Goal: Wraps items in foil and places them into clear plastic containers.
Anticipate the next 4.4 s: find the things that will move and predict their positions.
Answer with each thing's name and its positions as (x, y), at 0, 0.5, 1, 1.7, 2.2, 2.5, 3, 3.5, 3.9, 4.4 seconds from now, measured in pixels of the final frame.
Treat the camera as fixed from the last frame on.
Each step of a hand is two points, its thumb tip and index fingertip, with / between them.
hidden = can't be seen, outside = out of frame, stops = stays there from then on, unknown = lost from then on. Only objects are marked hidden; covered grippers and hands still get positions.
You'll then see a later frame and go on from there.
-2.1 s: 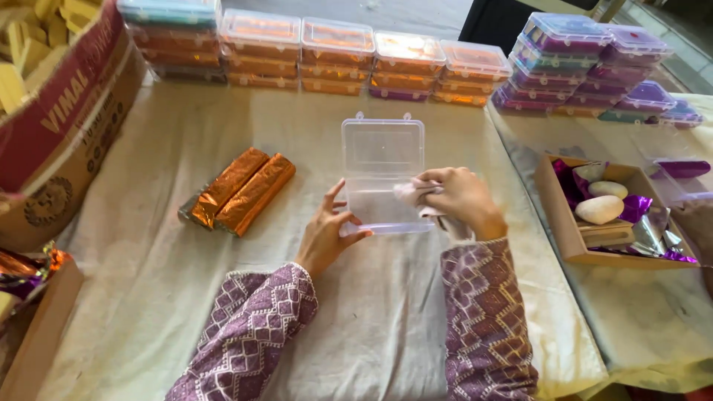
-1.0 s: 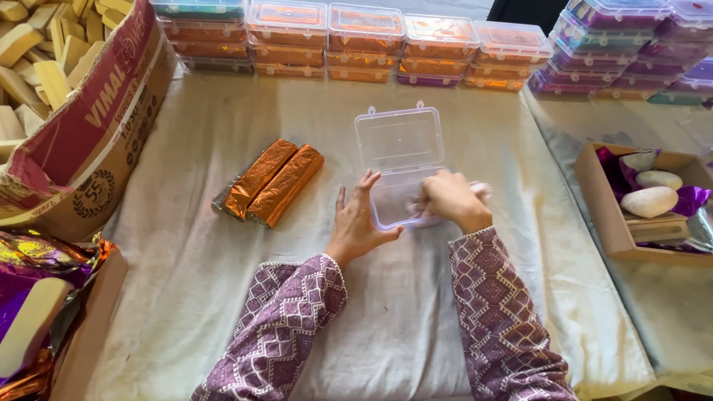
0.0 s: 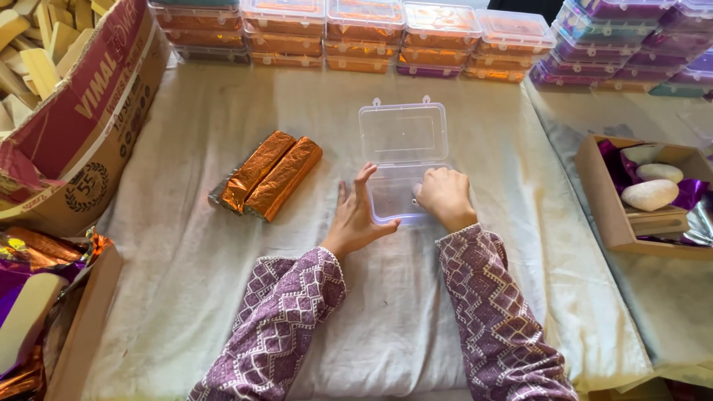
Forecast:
pale pink cloth: (418, 197) (411, 195) (382, 201) (406, 207) (397, 195) (421, 199) (380, 204) (409, 192) (381, 202) (474, 190)
right hand: (421, 186)/(429, 187) (402, 197)/(406, 182) (391, 199)/(378, 189) (413, 206)/(407, 208) (405, 198)/(394, 188) (421, 185)/(431, 191) (383, 197)/(383, 187) (417, 188)/(421, 185) (394, 201)/(377, 194) (425, 199)/(427, 199)

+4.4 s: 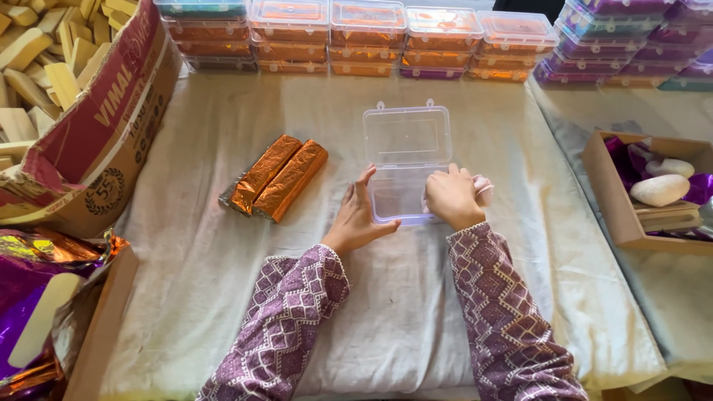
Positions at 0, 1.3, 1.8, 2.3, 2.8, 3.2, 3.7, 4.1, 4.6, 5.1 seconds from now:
pale pink cloth: (479, 188) (396, 209) (409, 194) (389, 206) (395, 200) (418, 191) (415, 201) (392, 206) (550, 101) (550, 192)
right hand: (429, 199)/(431, 198) (393, 194)/(388, 189) (407, 182)/(413, 179) (399, 214)/(387, 211) (406, 202)/(401, 195) (420, 194)/(418, 191) (415, 193)/(423, 194) (385, 187)/(384, 179) (547, 137)/(552, 118) (538, 192)/(557, 165)

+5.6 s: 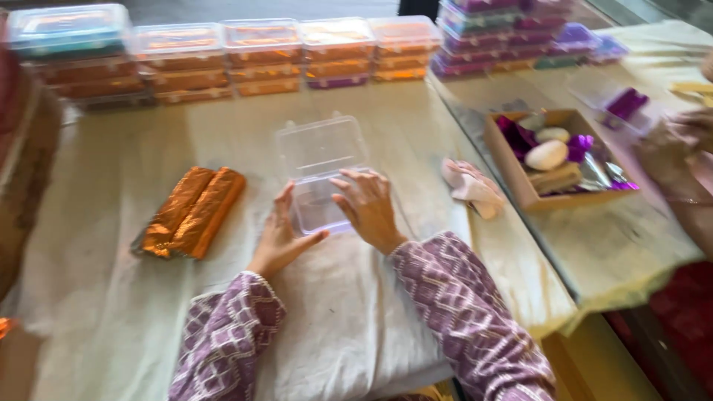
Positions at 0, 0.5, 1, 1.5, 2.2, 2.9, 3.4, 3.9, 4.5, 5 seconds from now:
orange foil-wrapped bar: (209, 212) (209, 212) (218, 200) (218, 199) (232, 212) (235, 206) (270, 196) (342, 184) (353, 186) (344, 184)
left hand: (326, 235)/(289, 183) (208, 144)/(200, 138) (226, 194)/(204, 184) (235, 200)/(202, 182) (249, 206)/(232, 192) (239, 221)/(231, 194) (277, 194)/(270, 170) (344, 184)/(340, 160) (356, 193)/(354, 163) (340, 182)/(329, 135)
right hand: (335, 200)/(336, 184) (334, 207)/(334, 188) (337, 202)/(337, 188) (339, 201)/(336, 189) (340, 201)/(336, 192) (337, 202)/(334, 191) (351, 200)/(348, 179) (363, 187)/(347, 183) (373, 187)/(349, 173) (371, 183)/(370, 181)

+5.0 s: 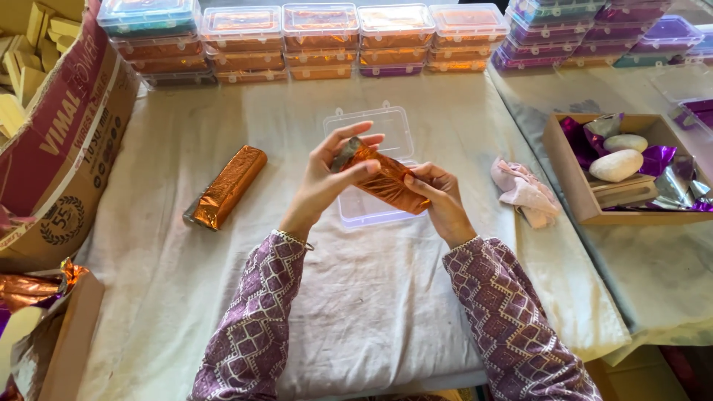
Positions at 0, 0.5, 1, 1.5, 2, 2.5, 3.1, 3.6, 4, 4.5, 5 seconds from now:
orange foil-wrapped bar: (382, 176) (380, 188) (379, 197) (382, 197) (385, 194) (384, 193) (381, 187) (379, 184) (378, 183) (375, 181) (374, 180)
left hand: (378, 174)/(372, 125) (372, 184)/(371, 166) (370, 196)/(369, 181) (377, 195)/(369, 187) (378, 205)/(375, 186) (374, 195)/(373, 190) (372, 204)/(372, 180) (368, 202)/(367, 174) (366, 206)/(364, 173) (359, 201)/(349, 162) (363, 200)/(337, 140)
right hand: (409, 177)/(408, 175) (396, 192)/(397, 186) (396, 190)/(395, 179) (399, 184)/(396, 178) (399, 184)/(396, 179) (405, 172)/(403, 162) (382, 215)/(390, 171) (379, 221)/(393, 165) (380, 221)/(391, 164) (380, 220)/(392, 165) (381, 214)/(397, 157)

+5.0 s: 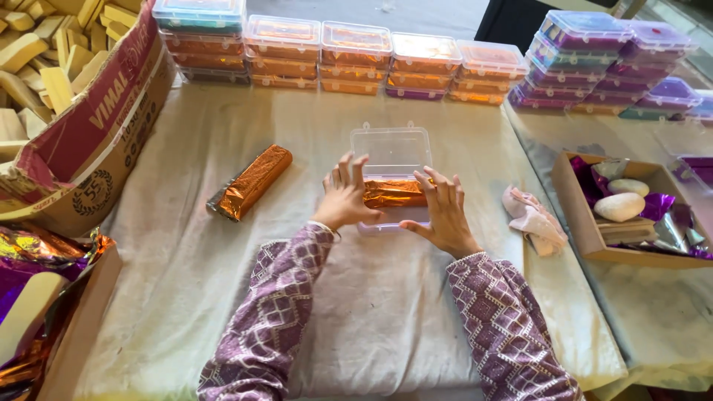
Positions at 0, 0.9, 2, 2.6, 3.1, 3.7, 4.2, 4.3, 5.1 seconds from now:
orange foil-wrapped bar: (393, 193) (408, 186) stops
orange foil-wrapped bar: (251, 183) (260, 177) (282, 162) (411, 189) (416, 203) (414, 204) (414, 208) (413, 209) (407, 212)
left hand: (381, 211)/(364, 151) (267, 199)/(236, 158) (287, 180)/(240, 130) (402, 211)/(387, 148) (407, 225)/(403, 165) (411, 227)/(408, 171) (412, 229)/(408, 183) (412, 229)/(406, 185) (377, 222)/(380, 170)
right hand: (398, 225)/(419, 173) (424, 195)/(445, 168) (431, 192)/(450, 167) (449, 185)/(467, 163) (463, 182)/(465, 166) (457, 183)/(461, 167) stops

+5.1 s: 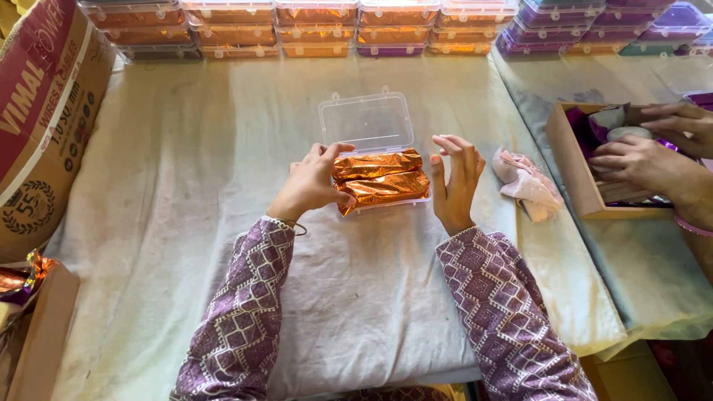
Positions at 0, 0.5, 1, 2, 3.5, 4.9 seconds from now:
left hand: (352, 204)/(351, 145) (345, 203)/(352, 149) (338, 203)/(335, 148) (339, 168)/(332, 165) (337, 157)/(330, 157) (339, 162)/(318, 134)
right hand: (432, 156)/(436, 138) (433, 156)/(435, 139) (431, 170)/(429, 136) (415, 163)/(414, 158) (405, 167)/(408, 148) (415, 158)/(415, 154)

